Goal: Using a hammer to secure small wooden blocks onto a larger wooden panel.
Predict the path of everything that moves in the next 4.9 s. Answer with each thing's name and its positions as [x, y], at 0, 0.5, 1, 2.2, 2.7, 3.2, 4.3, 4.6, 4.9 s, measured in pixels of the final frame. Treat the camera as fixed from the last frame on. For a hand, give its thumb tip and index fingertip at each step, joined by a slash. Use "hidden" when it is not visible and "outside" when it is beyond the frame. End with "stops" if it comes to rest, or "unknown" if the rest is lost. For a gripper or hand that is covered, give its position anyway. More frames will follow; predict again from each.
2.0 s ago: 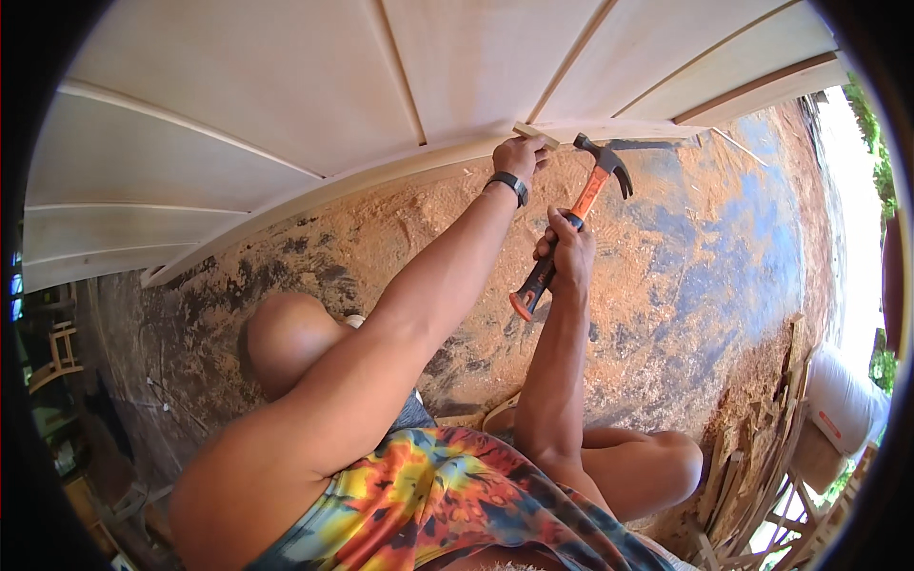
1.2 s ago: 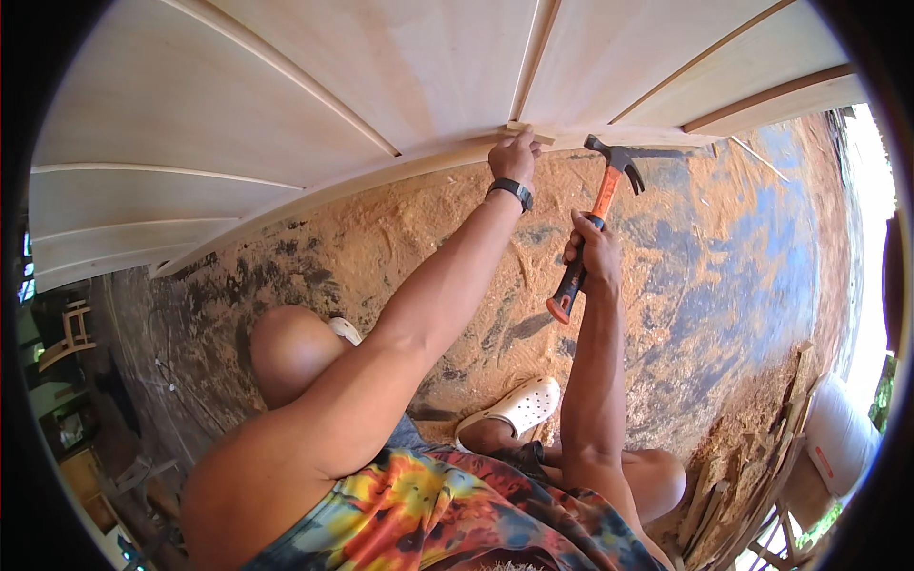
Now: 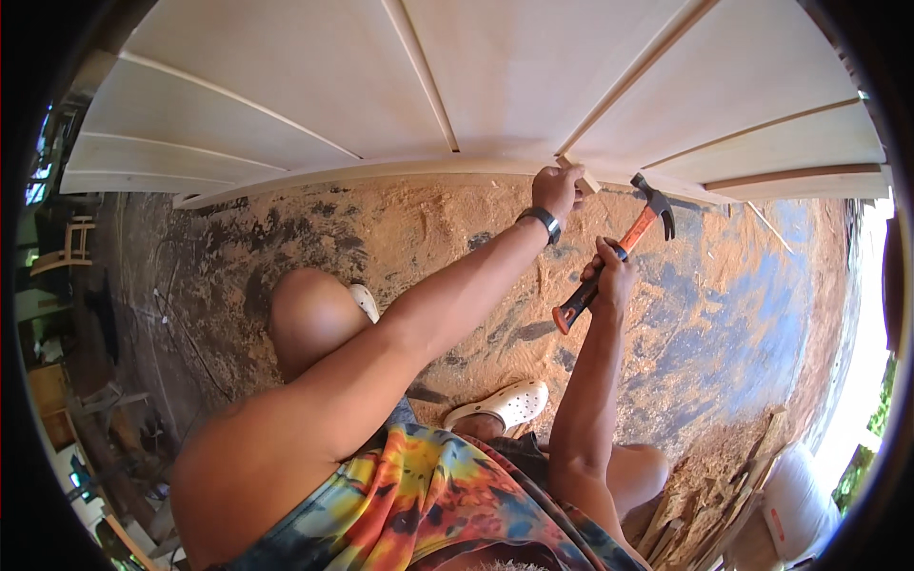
orange and black claw hammer: [624, 246] [663, 226] [705, 147] [800, 267] [808, 187] [792, 181] [728, 267] [736, 237] [738, 205]
small wooden block: [581, 176] outside outside [751, 10] outside outside [560, 161] [557, 170] [565, 157]
left hand: [579, 166]/[577, 173] outside outside outside/[755, 17] outside/[741, 6] outside [566, 162]/[554, 165] [563, 171]/[551, 172] [565, 158]/[558, 160]
right hand: [601, 239]/[601, 241] [606, 240]/[619, 228] [612, 156]/[617, 146] [753, 262]/[762, 252] [770, 189]/[769, 179] [760, 192]/[758, 181] [702, 275]/[699, 265] [709, 250]/[711, 229] [703, 222]/[706, 200]

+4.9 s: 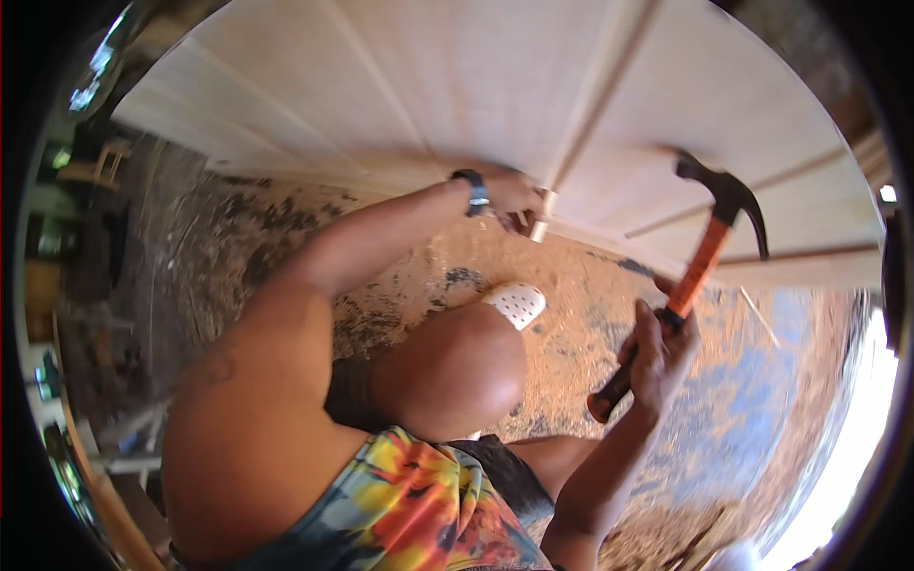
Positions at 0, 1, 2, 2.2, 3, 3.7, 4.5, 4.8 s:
orange and black claw hammer: [685, 293] [682, 267] [603, 317] [634, 323] [600, 310] [567, 295] [629, 345] [643, 351]
small wooden block: [543, 214] [554, 213] [556, 208] [555, 206] [552, 208] [547, 205] [637, 239] [632, 237]
left hand: [541, 215]/[538, 215] [554, 208]/[558, 219] [552, 202]/[557, 210] [553, 199]/[558, 206] [550, 200]/[554, 204] [547, 195]/[551, 203] [640, 234]/[641, 241] [632, 229]/[634, 234]
right hand: [641, 302]/[654, 281] [639, 272]/[651, 253] [588, 310]/[586, 313] [620, 312]/[617, 316] [581, 303]/[586, 305] [556, 296]/[560, 297] [617, 333]/[620, 337] [629, 340]/[632, 343]

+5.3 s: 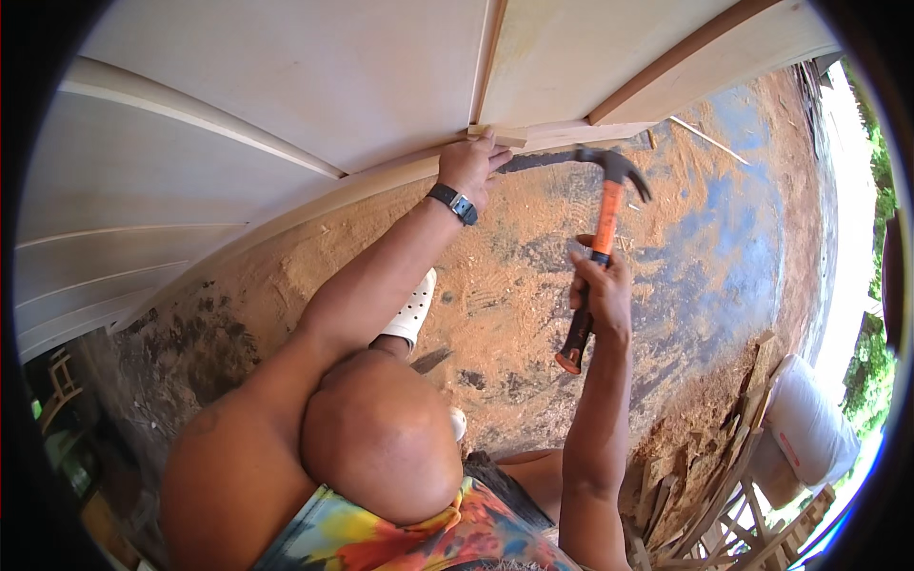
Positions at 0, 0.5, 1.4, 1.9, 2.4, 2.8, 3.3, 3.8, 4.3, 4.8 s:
orange and black claw hammer: [601, 251] [595, 247] [596, 246] [646, 336] [579, 341] [595, 344] [832, 185] [840, 87] [820, 68] [589, 339]
small wooden block: [498, 136] [500, 133] [492, 132] [614, 116] hidden hidden hidden hidden hidden [486, 154]
left hand: [493, 126]/[498, 135] [492, 127]/[501, 138] [485, 124]/[495, 133] [648, 155]/[629, 37] unknown
right hand: [579, 254]/[584, 243] [570, 249]/[579, 241] [571, 254]/[579, 248] [615, 341]/[626, 331] [549, 345]/[560, 339] [567, 344]/[576, 336] [812, 156]/[801, 136] [808, 39]/[803, 33] [784, 41]/[782, 39] [570, 330]/[575, 331]

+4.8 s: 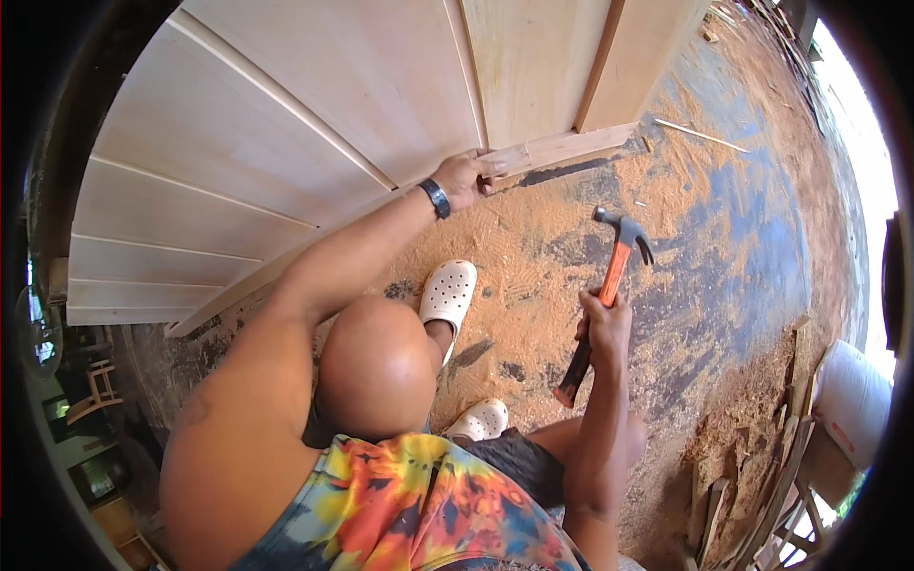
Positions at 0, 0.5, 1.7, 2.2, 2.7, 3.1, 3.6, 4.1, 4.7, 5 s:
orange and black claw hammer: [606, 300] [584, 312] [575, 304] [572, 276] [566, 268] [573, 245] [594, 218] [608, 221] [646, 221] [613, 212]
left hand: [504, 164]/[503, 157] [513, 176]/[514, 170] [520, 156]/[519, 158] stops
right hand: [587, 292]/[593, 295] [563, 309]/[570, 310] [553, 304]/[561, 304] [551, 274]/[559, 276] [546, 267]/[553, 269] [554, 241]/[562, 246] [575, 215]/[581, 217] [590, 219]/[595, 220] [622, 203]/[624, 205] [591, 212]/[594, 213]

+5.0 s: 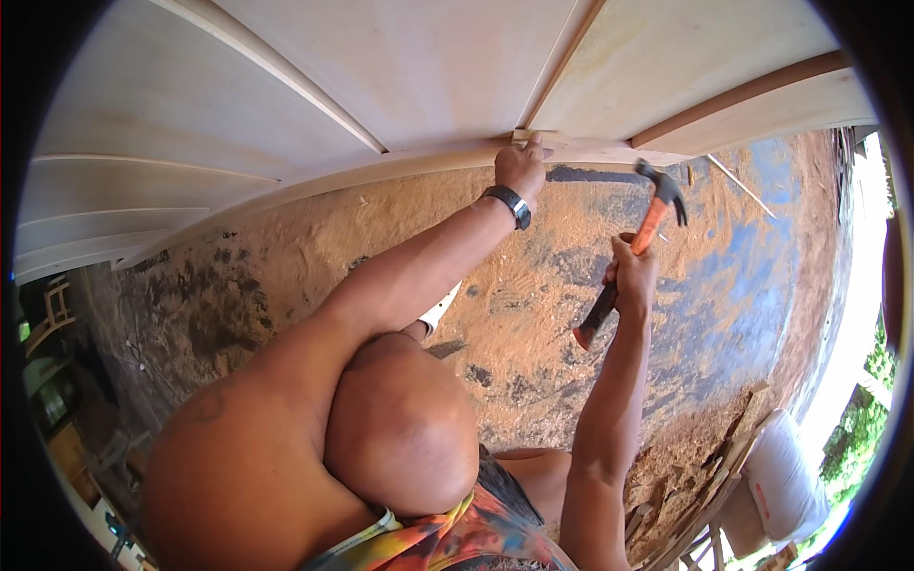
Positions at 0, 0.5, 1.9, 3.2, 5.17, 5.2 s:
orange and black claw hammer: [637, 248] [578, 235] [611, 331] hidden hidden hidden
small wooden block: [541, 138] [534, 141] [697, 175] hidden hidden hidden
left hand: [537, 131]/[549, 148] [532, 133]/[541, 151] [707, 209]/[698, 103] unknown
right hand: [613, 240]/[615, 240] [579, 240]/[583, 236] [596, 316]/[599, 314] unknown

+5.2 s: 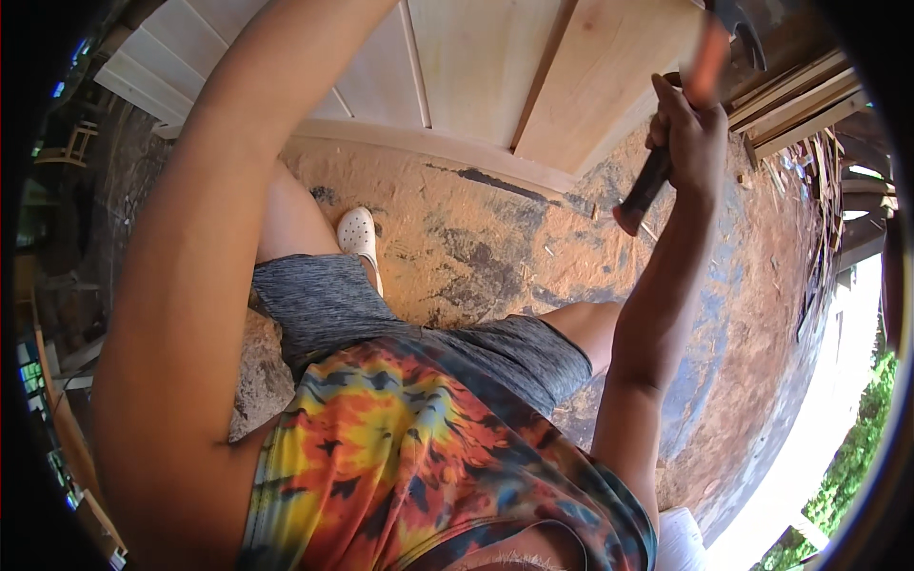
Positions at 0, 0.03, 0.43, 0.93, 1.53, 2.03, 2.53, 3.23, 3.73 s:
orange and black claw hammer: [691, 111] [695, 114] [681, 148] [587, 254] [566, 257] [538, 247] [524, 245] [507, 249] [496, 253]
small wooden block: hidden hidden hidden [493, 183] [514, 165] [508, 156] [516, 167] stops
left hand: outside outside outside [487, 160]/[492, 168] [520, 165]/[518, 169] [512, 156]/[511, 167] [521, 161]/[518, 170] stops
right hand: [656, 76]/[659, 80] [662, 81]/[664, 84] [651, 123]/[655, 126] [570, 234]/[572, 240] [550, 237]/[552, 245] [520, 230]/[524, 238] [507, 227]/[510, 235] [503, 224]/[505, 233] [483, 235]/[487, 241]

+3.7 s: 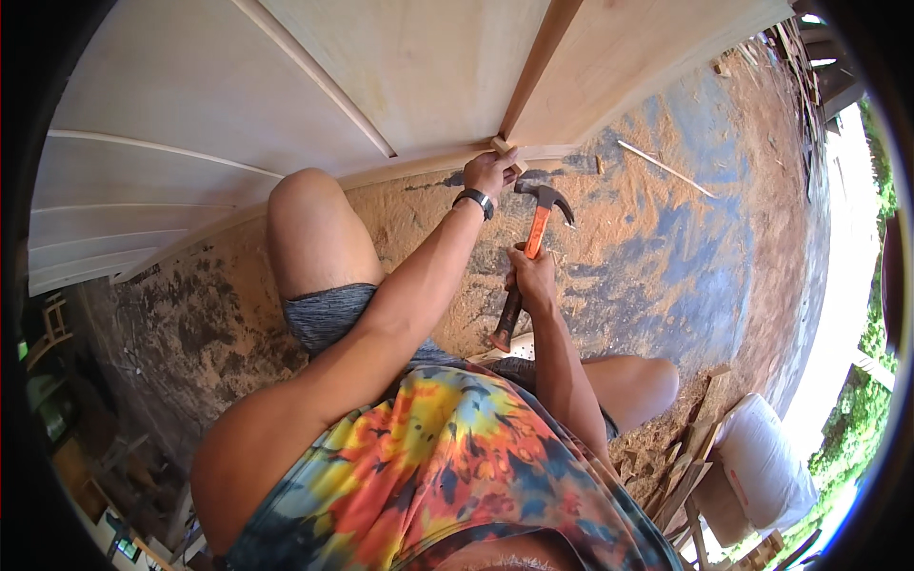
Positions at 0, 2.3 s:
orange and black claw hammer: [528, 257] [501, 264]

